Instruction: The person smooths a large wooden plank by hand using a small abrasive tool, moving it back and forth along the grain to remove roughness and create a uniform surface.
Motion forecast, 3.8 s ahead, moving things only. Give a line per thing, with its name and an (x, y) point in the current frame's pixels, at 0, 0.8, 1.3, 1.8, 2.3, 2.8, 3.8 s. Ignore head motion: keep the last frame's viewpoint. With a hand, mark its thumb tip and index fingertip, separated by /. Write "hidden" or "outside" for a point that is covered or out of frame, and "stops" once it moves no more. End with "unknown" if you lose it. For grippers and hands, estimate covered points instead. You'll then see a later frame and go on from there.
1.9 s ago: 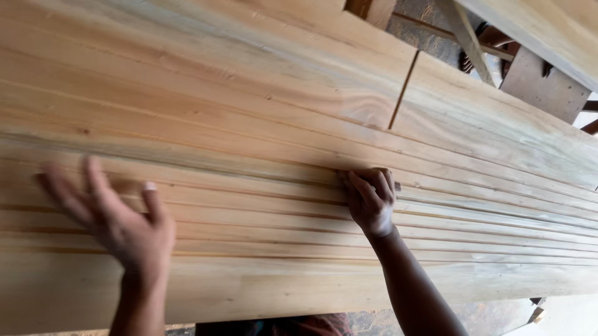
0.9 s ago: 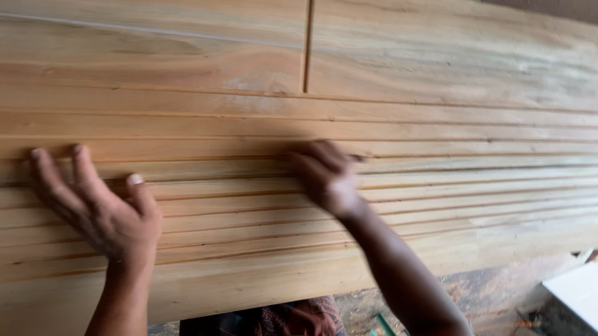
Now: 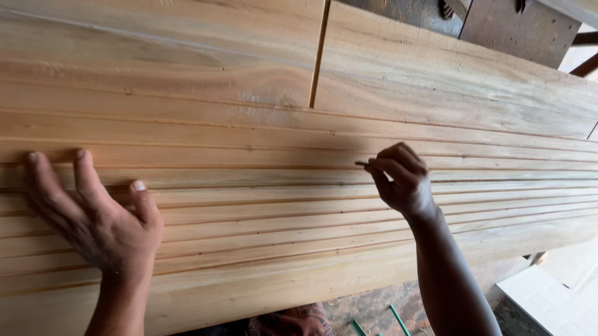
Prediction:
folded reddish-brown sandpaper strip: (364, 164) (293, 140) (272, 136) (183, 132) (44, 139) outside outside
left hand: (136, 182)/(81, 152) (128, 178)/(66, 144) (117, 174)/(49, 141) (112, 180)/(50, 148) outside outside outside
right hand: (364, 161)/(370, 161) (227, 143)/(221, 139) (217, 136)/(210, 133) (116, 139)/(99, 132) outside outside outside

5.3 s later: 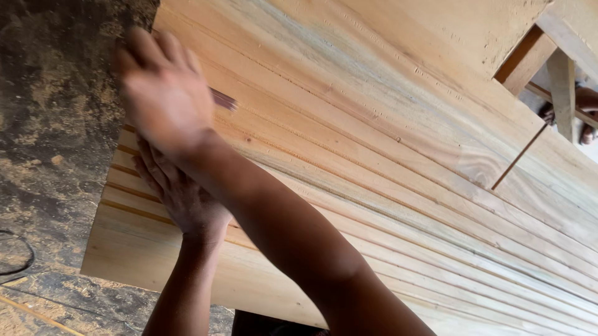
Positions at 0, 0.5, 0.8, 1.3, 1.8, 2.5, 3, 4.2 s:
folded reddish-brown sandpaper strip: (222, 99) (385, 180) (427, 192) (528, 224) (546, 239) (558, 224) (529, 205) (298, 127)
right hand: (143, 77)/(125, 53) (384, 177)/(385, 178) (377, 194)/(383, 175) (478, 219)/(483, 209) (542, 236)/(555, 237) (501, 210)/(510, 203) (473, 191)/(482, 185) (217, 93)/(208, 77)

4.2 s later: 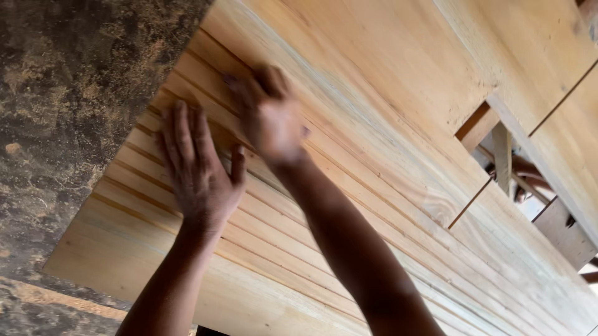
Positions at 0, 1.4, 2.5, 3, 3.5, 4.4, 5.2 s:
folded reddish-brown sandpaper strip: (306, 132) (497, 253) (545, 281) (449, 217) (393, 177) (287, 136) (421, 199)
right hand: (241, 94)/(237, 80) (443, 229)/(448, 230) (495, 255)/(502, 254) (404, 193)/(410, 190) (396, 179)/(402, 180) (230, 102)/(223, 85) (370, 179)/(375, 172)

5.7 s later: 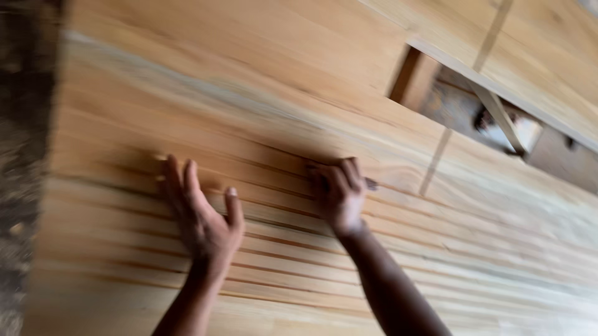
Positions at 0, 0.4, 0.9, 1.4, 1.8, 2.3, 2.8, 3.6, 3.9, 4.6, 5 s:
folded reddish-brown sandpaper strip: (370, 184) (167, 99) (446, 218) (473, 230) (444, 219) (448, 223) (490, 238) (437, 226) (552, 263) (553, 263) (542, 264)
left hand: (227, 189)/(189, 163) (178, 216)/(140, 192) (215, 207)/(173, 180) (335, 207)/(327, 178) (346, 216)/(337, 184) (347, 214)/(335, 184) (341, 215)/(334, 187) (319, 214)/(307, 189) (338, 219)/(322, 202) (373, 223)/(349, 199) (386, 223)/(358, 196)
right hand: (317, 170)/(318, 169) (94, 89)/(78, 62) (386, 194)/(388, 191) (464, 225)/(473, 227) (405, 230)/(406, 215) (414, 226)/(414, 212) (438, 232)/(443, 225) (398, 221)/(401, 213) (505, 248)/(513, 245) (505, 251)/(513, 249) (492, 248)/(498, 246)

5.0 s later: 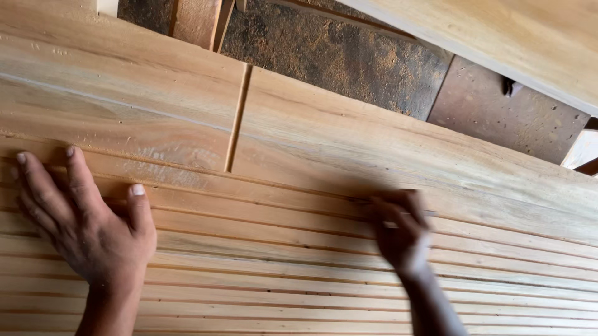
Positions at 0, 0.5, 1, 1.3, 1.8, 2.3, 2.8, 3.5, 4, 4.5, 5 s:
folded reddish-brown sandpaper strip: (427, 213) (323, 182) (366, 195) (505, 211) (495, 215) (477, 213) (521, 221) (434, 203) (521, 216) (502, 217) (504, 215)
left hand: (138, 181)/(71, 147) (139, 183)/(69, 143) (129, 184)/(110, 177) (116, 190)/(113, 191) (116, 200)/(118, 197) (124, 203)/(117, 196) (183, 201)/(167, 189) (423, 209)/(430, 199) (505, 213)/(502, 215) (482, 217)/(482, 219) (491, 210)/(492, 211)
right hand: (365, 199)/(366, 195) (264, 187)/(262, 178) (315, 211)/(316, 196) (441, 202)/(447, 200) (434, 209)/(434, 213) (409, 213)/(413, 212) (443, 210)/(452, 206) (523, 242)/(541, 240) (512, 244)/(532, 244) (518, 241)/(539, 239) (511, 237)/(531, 237)

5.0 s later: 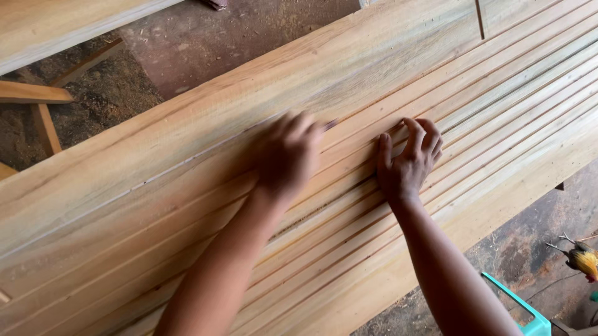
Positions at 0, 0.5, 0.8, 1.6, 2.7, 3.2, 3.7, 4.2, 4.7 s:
folded reddish-brown sandpaper strip: (329, 125) (251, 184) (347, 127) (300, 168) (320, 161) (296, 171) (322, 160) (317, 163) (172, 240)
left hand: (312, 131)/(313, 130) (245, 192)/(239, 198) (325, 137)/(325, 139) (287, 179)/(286, 184) (306, 171)/(306, 174) (280, 176)/(280, 182) (311, 163)/(310, 166) (307, 169)/(310, 166) (169, 237)/(169, 238)

